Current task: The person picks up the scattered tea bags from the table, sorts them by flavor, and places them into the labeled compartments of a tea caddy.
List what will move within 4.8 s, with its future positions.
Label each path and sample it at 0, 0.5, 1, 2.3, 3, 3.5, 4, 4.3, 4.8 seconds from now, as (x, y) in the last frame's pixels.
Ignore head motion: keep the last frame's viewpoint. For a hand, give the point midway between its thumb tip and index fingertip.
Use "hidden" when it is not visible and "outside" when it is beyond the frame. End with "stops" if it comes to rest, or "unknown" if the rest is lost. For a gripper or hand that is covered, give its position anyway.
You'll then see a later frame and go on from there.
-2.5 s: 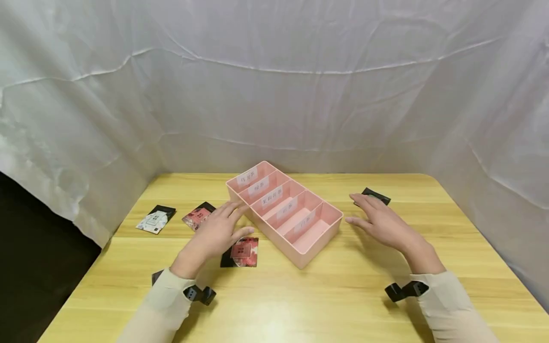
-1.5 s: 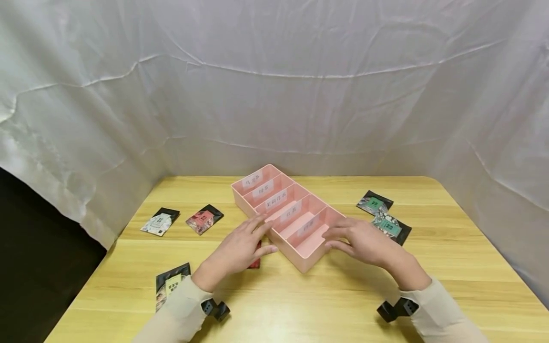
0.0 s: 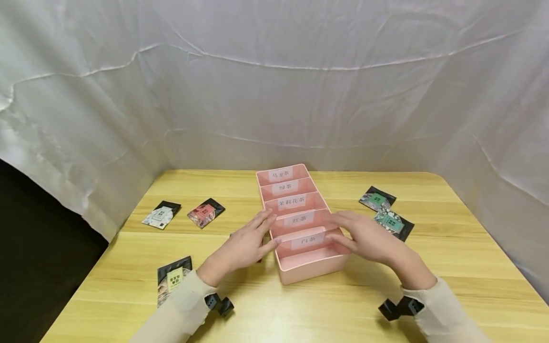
pink divided tea caddy: (298, 217) (299, 218) (300, 219) (308, 226) stops
teal floral jasmine tea bag: (394, 223) (394, 223) (394, 223) (394, 223) (389, 222) (391, 227) (386, 222) (374, 210) (350, 185)
right hand: (325, 229) (333, 218) (332, 228) (355, 222) (385, 212) (388, 216) (387, 207) (379, 195) (363, 172)

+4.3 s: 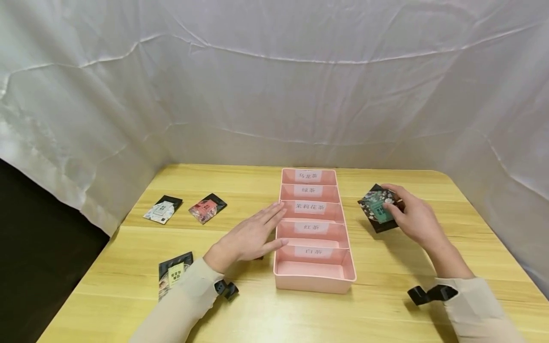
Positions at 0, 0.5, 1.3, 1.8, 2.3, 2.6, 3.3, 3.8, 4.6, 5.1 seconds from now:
teal floral jasmine tea bag: (380, 210) (356, 184) (320, 213) stops
green and black tea bag: (383, 198) (383, 198) (383, 198) (383, 198) (380, 200) (379, 199) (382, 199) (383, 200) (382, 191) (379, 180)
right hand: (385, 194) (370, 171) (341, 190) (378, 182) (387, 189) (386, 195) (388, 196) (391, 197) (390, 184) (388, 173)

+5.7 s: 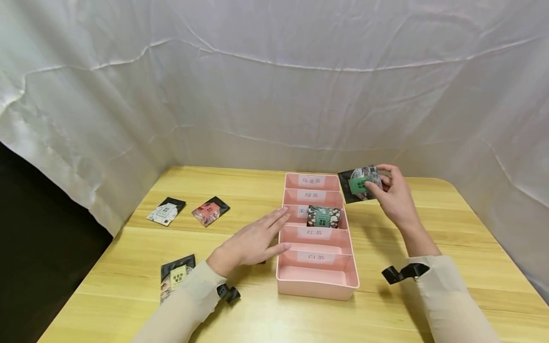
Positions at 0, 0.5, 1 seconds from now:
green and black tea bag: (360, 184) (341, 182) (325, 185)
right hand: (372, 175) (347, 171) (327, 173)

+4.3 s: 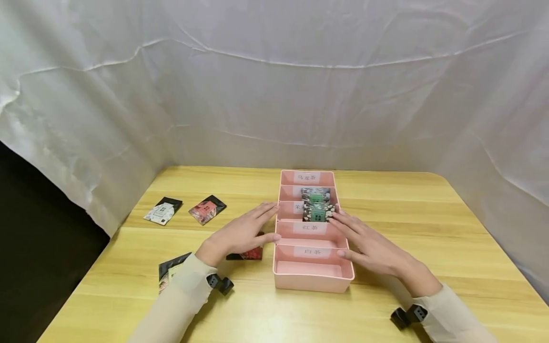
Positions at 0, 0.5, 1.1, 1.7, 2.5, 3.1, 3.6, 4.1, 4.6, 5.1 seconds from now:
red and black tea bag: (246, 253) (246, 253) (247, 247) (251, 250) (246, 235) (254, 219) (276, 210) (297, 216) (306, 231) (300, 235)
left hand: (281, 221) (265, 229) (250, 242) (260, 246) (254, 228) (256, 206) (274, 196) (297, 206) (303, 218) (302, 222)

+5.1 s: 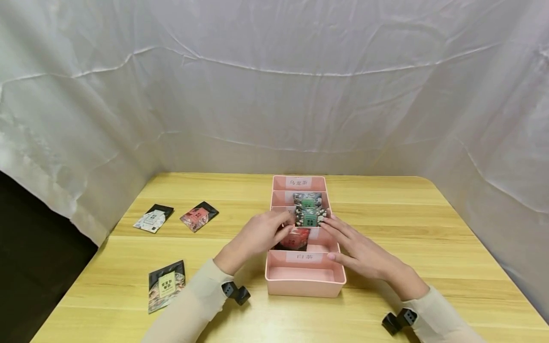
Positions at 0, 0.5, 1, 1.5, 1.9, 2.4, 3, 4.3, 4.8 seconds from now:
red and black tea bag: (199, 216) (199, 216) (199, 216) (199, 216) (202, 214) (201, 215) (202, 215) (236, 195) (255, 200)
left hand: (295, 226) (277, 213) (242, 203) (218, 202) (206, 209) (196, 217) (198, 213) (229, 192) (247, 195)

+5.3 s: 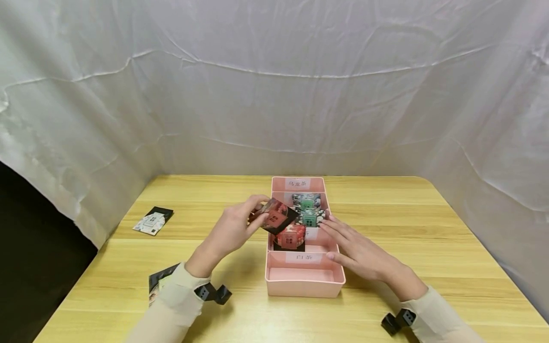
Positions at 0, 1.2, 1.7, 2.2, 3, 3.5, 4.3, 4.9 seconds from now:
red and black tea bag: (276, 216) (300, 240) stops
left hand: (271, 209) (305, 228) (278, 228) (242, 227) (185, 213) (162, 216) (156, 222) (164, 223)

